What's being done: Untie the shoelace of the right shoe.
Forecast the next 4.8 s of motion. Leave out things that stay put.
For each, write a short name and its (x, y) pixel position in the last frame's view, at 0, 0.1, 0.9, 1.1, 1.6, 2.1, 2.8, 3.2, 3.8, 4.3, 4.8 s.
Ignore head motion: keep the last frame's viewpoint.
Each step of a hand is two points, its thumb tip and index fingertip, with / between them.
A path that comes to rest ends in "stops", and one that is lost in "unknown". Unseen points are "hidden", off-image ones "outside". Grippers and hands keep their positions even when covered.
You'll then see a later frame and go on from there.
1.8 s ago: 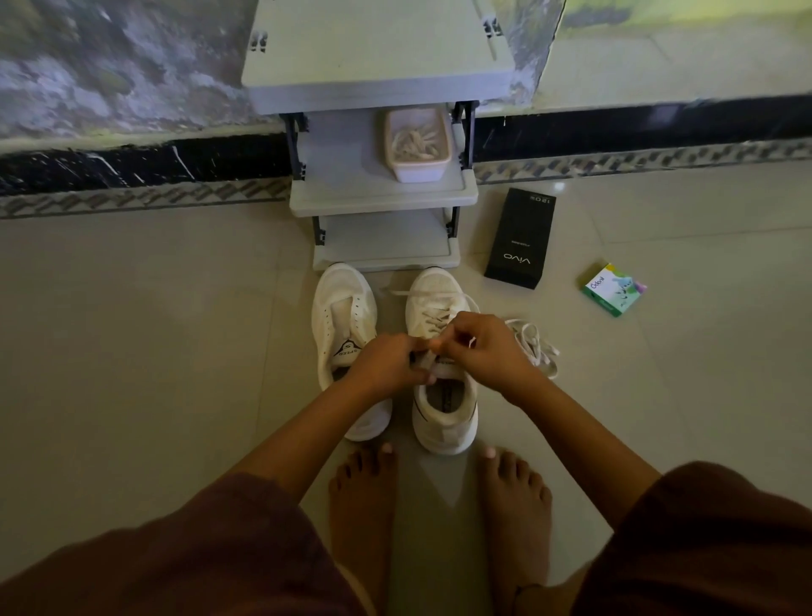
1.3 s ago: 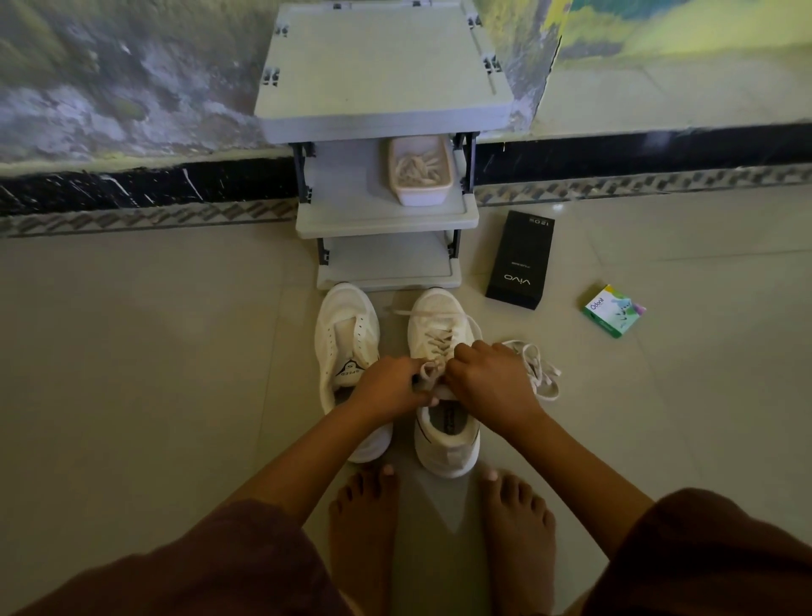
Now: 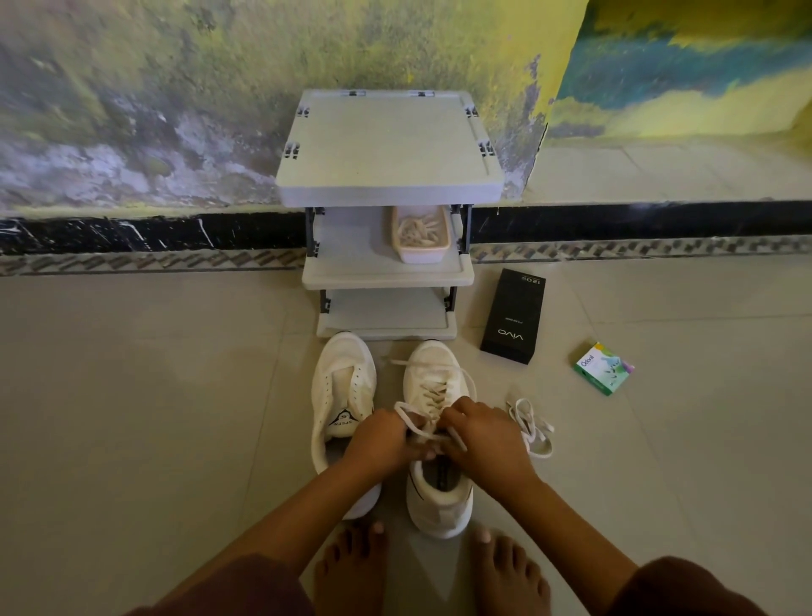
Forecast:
left hand: (438, 450)/(433, 427) (438, 449)/(432, 427) (439, 446)/(430, 417) (437, 445)/(427, 421) (435, 446)/(426, 424) (444, 446)/(429, 413) (447, 433)/(424, 430) (436, 450)/(429, 414) stops
right hand: (430, 437)/(436, 421) (441, 467)/(446, 446) (453, 472)/(454, 449) (432, 437)/(435, 434) (447, 458)/(448, 445) (446, 432)/(456, 413) (440, 430)/(454, 403) (463, 436)/(457, 425) (463, 444)/(464, 446) (451, 460)/(452, 445) (447, 413)/(458, 370)

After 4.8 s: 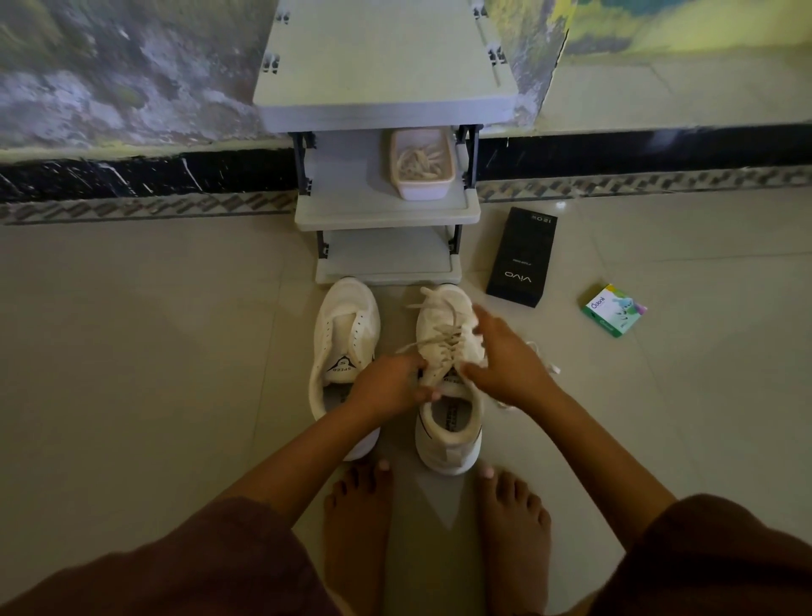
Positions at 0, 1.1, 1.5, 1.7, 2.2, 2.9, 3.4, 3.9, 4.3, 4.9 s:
white laced sneaker: (449, 378) (438, 378) (435, 379) stops
left hand: (441, 392)/(429, 361) (442, 356)/(436, 358) (428, 376)/(432, 357) (447, 367)/(438, 354) (433, 361)/(431, 356) (438, 362)/(439, 363) (430, 367)/(432, 355) (431, 381)/(438, 355) (445, 351)/(454, 348) (449, 362)/(454, 360)
right hand: (451, 356)/(463, 313) (439, 386)/(450, 342) (434, 384)/(449, 340) (435, 385)/(447, 342) (431, 386)/(443, 343) (432, 386)/(437, 355) (428, 387)/(436, 346) (428, 388)/(437, 345) (431, 389)/(444, 346) (433, 388)/(445, 351)

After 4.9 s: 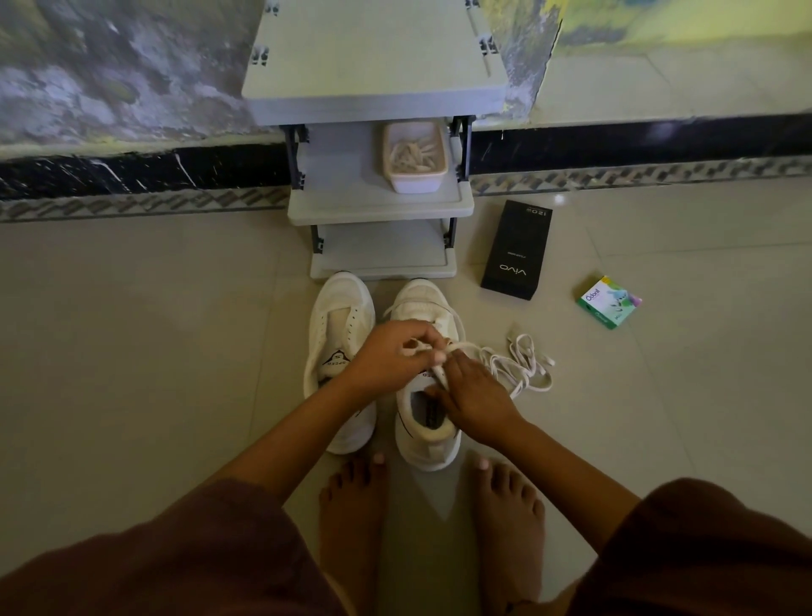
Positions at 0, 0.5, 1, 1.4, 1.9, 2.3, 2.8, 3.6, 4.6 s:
white sneaker's shoelace: (444, 343) (439, 350) (431, 347) (430, 347) (430, 348) (429, 348) (434, 347) (424, 338) (420, 337)
left hand: (442, 354)/(446, 352) (430, 357)/(430, 355) (412, 370)/(407, 355) (412, 367)/(412, 355) (408, 362)/(409, 358) (410, 367)/(414, 356) (426, 379)/(420, 368) (420, 385)/(414, 349) (433, 382)/(413, 362)
right hand: (427, 381)/(439, 344) (424, 380)/(436, 341) (422, 380)/(436, 337) (422, 381)/(439, 338) (422, 381)/(439, 336) (422, 381)/(436, 338) (425, 379)/(438, 338) (429, 356)/(430, 337) (422, 367)/(427, 353)

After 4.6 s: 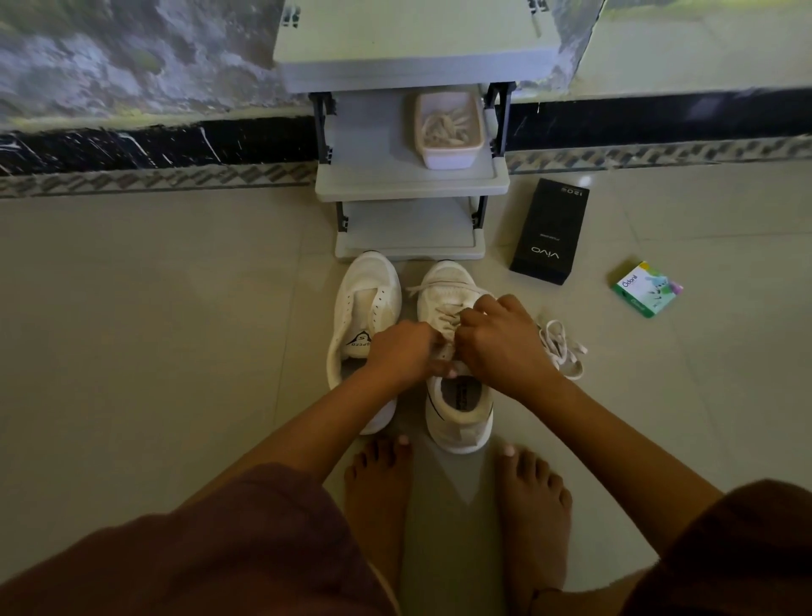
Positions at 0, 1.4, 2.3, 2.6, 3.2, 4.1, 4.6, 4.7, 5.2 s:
left hand: (461, 367)/(441, 346) (461, 368)/(436, 343) (461, 367)/(444, 345) (462, 366)/(448, 345) (463, 367)/(447, 343) (458, 370)/(447, 339) (434, 342)/(431, 349) (437, 348)/(432, 340) (457, 332)/(453, 317)
right hand: (451, 351)/(456, 337) (452, 347)/(458, 340) (453, 301)/(450, 295) (451, 354)/(456, 343) (448, 364)/(450, 342) (470, 339)/(489, 280) (474, 345)/(468, 314) (471, 346)/(472, 312) (443, 374)/(463, 321)

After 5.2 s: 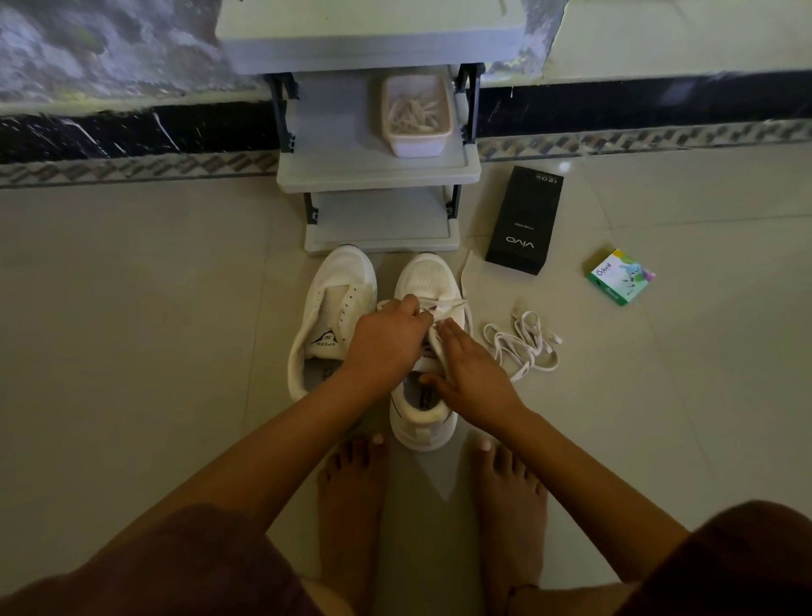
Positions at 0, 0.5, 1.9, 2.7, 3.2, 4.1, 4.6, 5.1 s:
white sneaker's shoelace: (434, 311) (436, 310) (430, 313) (433, 313) (432, 318) (438, 312) (444, 323) (441, 327)
left hand: (430, 327)/(426, 311) (421, 322)/(420, 324) (424, 332)/(421, 319) (434, 326)/(434, 329) (421, 325)/(421, 317) (446, 317)/(452, 301) (439, 328)/(440, 325) (420, 327)/(423, 330)

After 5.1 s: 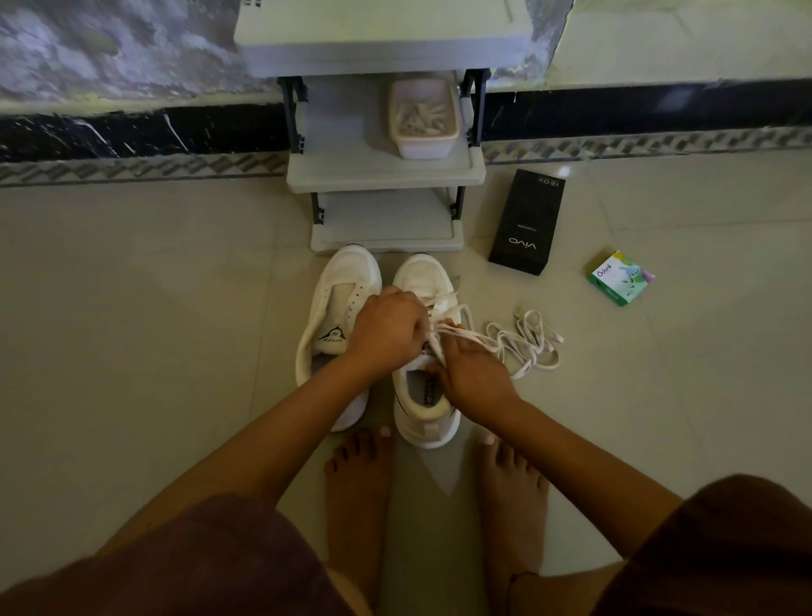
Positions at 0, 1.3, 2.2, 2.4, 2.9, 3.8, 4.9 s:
white sneaker's shoelace: (447, 324) (453, 322) (444, 324) (438, 325) (438, 326) (443, 326) (426, 306)
left hand: (426, 324)/(428, 327) (445, 326)/(449, 328) (430, 334)/(423, 298) (413, 333)/(407, 321) (414, 335)/(409, 331) (428, 332)/(425, 320) (419, 363)/(419, 316)
right hand: (427, 358)/(437, 321) (430, 359)/(439, 322) (427, 356)/(437, 319) (422, 355)/(436, 314) (423, 357)/(438, 316) (424, 356)/(439, 313) (417, 335)/(423, 317)

